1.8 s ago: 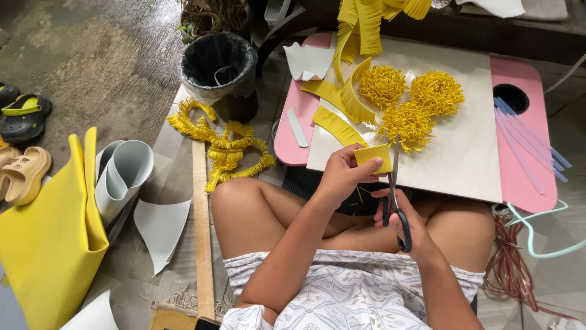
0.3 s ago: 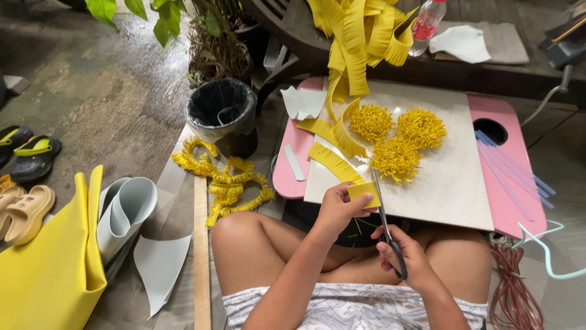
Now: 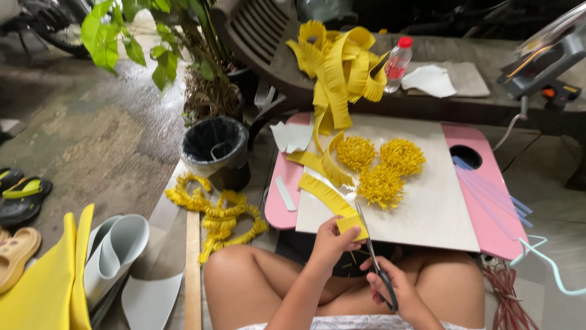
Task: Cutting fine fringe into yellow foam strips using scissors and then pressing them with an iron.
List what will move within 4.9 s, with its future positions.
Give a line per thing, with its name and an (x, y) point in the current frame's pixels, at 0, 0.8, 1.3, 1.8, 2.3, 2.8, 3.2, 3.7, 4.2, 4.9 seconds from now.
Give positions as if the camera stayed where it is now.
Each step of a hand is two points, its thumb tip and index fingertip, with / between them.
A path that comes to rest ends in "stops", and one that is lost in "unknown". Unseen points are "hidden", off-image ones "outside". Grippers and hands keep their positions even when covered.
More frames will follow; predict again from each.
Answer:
black-handled scissors: (373, 255) (401, 246) (422, 235) (419, 232) (459, 240) (395, 246) (401, 270) (342, 272) (343, 275) (401, 283)
small yellow foam piece: (353, 228) (386, 211) (426, 189) (421, 190) (483, 198) (383, 206) (380, 237) (308, 256) (309, 263) (385, 261)
left hand: (355, 230)/(355, 224) (359, 271)/(369, 279) (351, 272)/(359, 273) (349, 272)/(357, 273) (350, 273)/(359, 275) (350, 273)/(358, 275) (350, 275)/(358, 275) (348, 275)/(354, 280) (350, 278)/(356, 280) (350, 274)/(356, 274)
right hand: (370, 274)/(364, 269) (406, 268)/(381, 240) (446, 250)/(398, 227) (437, 241)/(396, 228) (471, 252)/(436, 233) (397, 260)/(376, 255) (385, 291)/(377, 267) (342, 292)/(343, 287) (346, 300)/(347, 291) (430, 309)/(393, 297)

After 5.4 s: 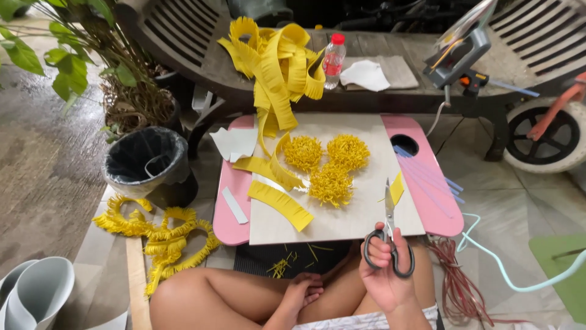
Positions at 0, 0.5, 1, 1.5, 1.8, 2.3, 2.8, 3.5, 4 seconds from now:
black-handled scissors: (388, 229) (394, 222) (392, 209) (386, 206) (391, 205) (400, 206) (303, 264) (299, 285) outside
small yellow foam piece: (396, 190) (405, 181) (400, 169) (390, 170) (394, 170) (418, 169) (276, 240) (270, 262) (323, 320)
left hand: (310, 278)/(319, 277) (308, 281)/(315, 280) (308, 279)/(316, 279) (307, 276)/(314, 274) (307, 273)/(316, 272) (305, 278)/(314, 276) (304, 272)/(315, 277) (301, 287)/(319, 276) (317, 280)/(325, 276)
right hand: (398, 231)/(382, 225) (405, 226)/(388, 219) (405, 224)/(387, 219) (394, 212)/(378, 208) (398, 209)/(383, 206) (398, 220)/(382, 208) (301, 282)/(295, 279) (303, 315)/(294, 307) outside

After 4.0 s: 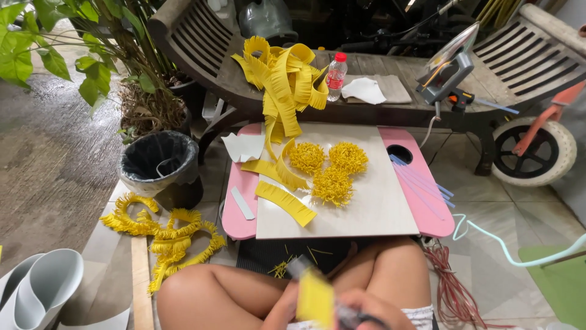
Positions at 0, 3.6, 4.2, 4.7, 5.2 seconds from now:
black-handled scissors: (341, 312) (299, 295) (319, 272) (311, 272) (317, 270)
small yellow foam piece: (316, 298) (270, 265) (299, 231) (287, 247) (301, 260)
left hand: (310, 276)/(318, 273) (315, 281)/(322, 281) (299, 269)/(308, 272) (291, 248)/(291, 244) (305, 262)/(305, 261)
right hand: (349, 326)/(334, 326) (306, 308)/outside (314, 280)/(302, 278) (307, 297)/(302, 283) (318, 294)/(308, 282)

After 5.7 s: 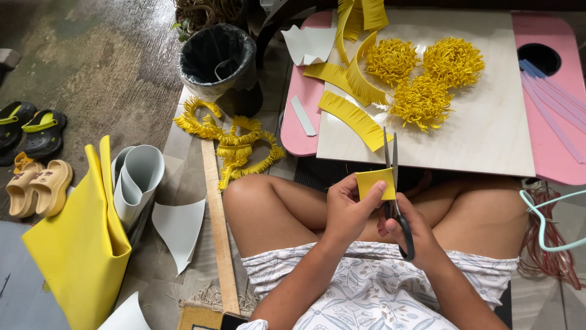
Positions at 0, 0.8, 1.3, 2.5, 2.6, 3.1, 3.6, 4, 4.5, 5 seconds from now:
black-handled scissors: (393, 197) (380, 201) stops
small yellow foam piece: (375, 184) (355, 172) (355, 171) (356, 170) (356, 170) (358, 169) (360, 168) (361, 169) (364, 168) (366, 169)
left hand: (385, 188)/(379, 182) (361, 174)/(362, 172) (360, 174)/(360, 170) (360, 173)/(361, 170) (360, 173)/(361, 170) (356, 174)/(359, 170) (359, 175)/(361, 174) stops
right hand: (387, 221)/(378, 207) (374, 227)/(366, 212) (378, 232)/(367, 210) (371, 235)/(370, 212) (371, 230)/(371, 216) (370, 231)/(372, 213) (370, 230)/(372, 209) (370, 232)/(372, 208) (372, 234)/(373, 208) (370, 236)/(372, 205)

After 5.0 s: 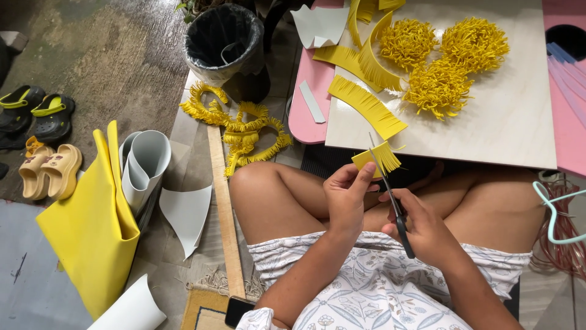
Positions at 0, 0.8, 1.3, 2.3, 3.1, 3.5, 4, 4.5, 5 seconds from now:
small yellow foam piece: (376, 160) (376, 158) (375, 159) (376, 156) (381, 155) (381, 155) (387, 155) (389, 155) (381, 156)

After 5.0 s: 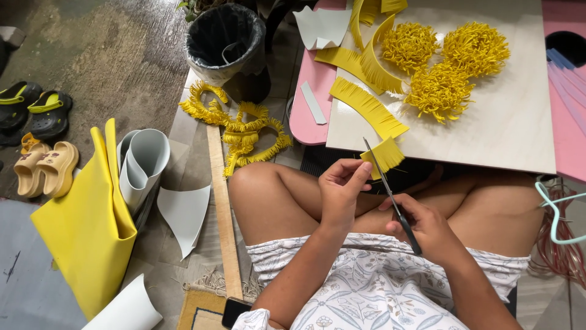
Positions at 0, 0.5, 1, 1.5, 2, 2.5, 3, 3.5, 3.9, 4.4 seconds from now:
small yellow foam piece: (383, 158) (400, 174) (397, 171) (382, 160) (383, 159) (382, 160) (380, 158) (382, 159) (378, 159) (377, 157)
left hand: (368, 167)/(366, 164) (384, 180)/(382, 180) (384, 181)/(383, 178) (368, 174)/(366, 171) (368, 171)/(366, 170) (361, 168)/(362, 166) (363, 168)/(363, 166) (363, 169)/(362, 167) (364, 169)/(361, 167) (360, 167)/(358, 165)
right hand: (384, 227)/(386, 210) (389, 226)/(384, 210) (387, 222)/(383, 207) (388, 231)/(374, 209) (383, 230)/(380, 213) (382, 233)/(376, 212) (379, 227)/(377, 214) (377, 233)/(374, 211) (379, 227)/(380, 218) (382, 232)/(374, 215)

